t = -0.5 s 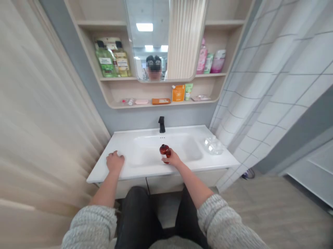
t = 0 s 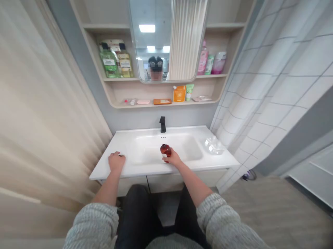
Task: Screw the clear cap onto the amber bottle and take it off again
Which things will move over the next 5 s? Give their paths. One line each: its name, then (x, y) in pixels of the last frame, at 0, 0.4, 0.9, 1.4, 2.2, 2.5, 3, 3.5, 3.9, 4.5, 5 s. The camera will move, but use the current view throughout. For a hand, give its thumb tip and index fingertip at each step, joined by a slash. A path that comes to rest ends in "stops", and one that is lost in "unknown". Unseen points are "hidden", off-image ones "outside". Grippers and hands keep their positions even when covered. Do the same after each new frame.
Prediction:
amber bottle: (166, 151) (165, 151) (165, 151) (163, 150) (164, 152) (163, 153) (161, 153) (162, 152) (163, 152) (163, 149) (208, 152)
black bottle cap: (119, 154) (131, 151) (159, 147) (159, 147) (159, 148) (158, 148) (159, 148) (160, 149) (160, 148) (164, 146) (220, 148)
left hand: (121, 156)/(119, 153) (134, 151)/(133, 149) (162, 148)/(161, 146) (161, 148)/(161, 147) (161, 149)/(160, 149) (161, 149)/(159, 150) (162, 148)/(158, 151) (162, 149)/(162, 147) (161, 150)/(162, 146) (155, 152)/(154, 147) (150, 160)/(148, 161)
right hand: (163, 159)/(166, 152) (163, 159)/(166, 152) (163, 161)/(165, 152) (162, 160)/(164, 151) (162, 161)/(164, 150) (162, 161)/(164, 151) (163, 162)/(164, 151) (162, 161)/(164, 150) (162, 161)/(164, 151) (163, 157)/(166, 150) (207, 155)/(219, 152)

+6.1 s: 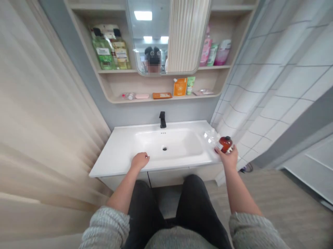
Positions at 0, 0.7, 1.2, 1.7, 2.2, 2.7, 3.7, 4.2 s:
clear plastic bottle: (214, 140) (214, 140) (214, 140) (212, 141) (211, 140) (194, 145) (159, 157) (161, 158)
clear pump cap: hidden hidden hidden hidden hidden hidden (168, 154) (157, 156)
left hand: (148, 157)/(148, 158) (147, 157)/(147, 158) (148, 157)/(147, 158) (148, 157)/(148, 158) (148, 157)/(148, 158) (149, 157)/(150, 155) (161, 161)/(157, 150) (159, 161)/(159, 151)
right hand: (218, 148)/(231, 146) (185, 150)/(188, 152) (207, 132)/(208, 132) (215, 136)/(216, 136) (214, 137)/(214, 136) (196, 141)/(195, 140) (169, 157)/(168, 150) (160, 167)/(161, 154)

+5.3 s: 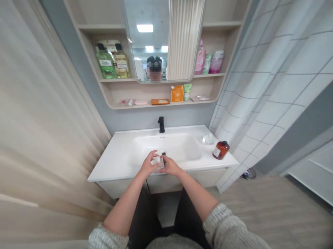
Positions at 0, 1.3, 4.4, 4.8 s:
clear pump cap: (155, 159) (153, 160) hidden (119, 152)

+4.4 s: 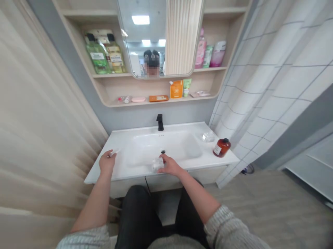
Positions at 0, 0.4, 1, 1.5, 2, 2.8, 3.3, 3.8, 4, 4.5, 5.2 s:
amber bottle: (222, 148) (222, 148) (222, 148) (222, 148) (222, 148) (222, 148) (222, 148) (216, 147) (214, 147) (170, 170) (170, 172)
black bottle cap: (226, 141) (226, 141) (226, 141) (226, 141) (226, 141) (226, 141) (226, 141) (221, 140) (218, 139) (163, 166) (161, 168)
clear plastic bottle: (158, 165) (158, 164) (158, 164) (157, 165) (155, 165) (111, 159) stops
right hand: (158, 173)/(160, 160) (159, 173)/(160, 160) (159, 173)/(159, 159) (158, 173)/(159, 160) (158, 175)/(156, 157) (159, 167)/(157, 162) (174, 159)/(175, 157) unknown

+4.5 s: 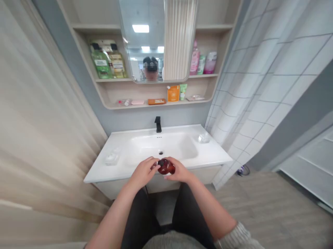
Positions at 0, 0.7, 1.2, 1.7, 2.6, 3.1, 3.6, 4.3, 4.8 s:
amber bottle: (166, 167) (167, 169) (162, 174) (175, 151) (176, 151) (176, 151) (175, 150) (164, 149) (164, 150)
black bottle cap: (160, 163) (158, 166) (152, 164) (104, 166) (102, 168) stops
clear plastic bottle: (111, 159) (111, 159) (111, 159) (111, 159) (111, 156) (121, 154) (134, 151) (150, 148) (151, 149)
left hand: (159, 166)/(162, 163) (160, 167)/(160, 163) (153, 163)/(155, 164) (109, 165)/(105, 165) (116, 160)/(102, 155) (127, 156)/(115, 152) unknown
right hand: (164, 179)/(162, 160) (165, 181)/(161, 162) (163, 185)/(159, 165) (171, 154)/(175, 145) (172, 154)/(177, 145) (172, 153)/(176, 145) (171, 153)/(175, 144) (163, 156)/(163, 146) (164, 158)/(162, 148)

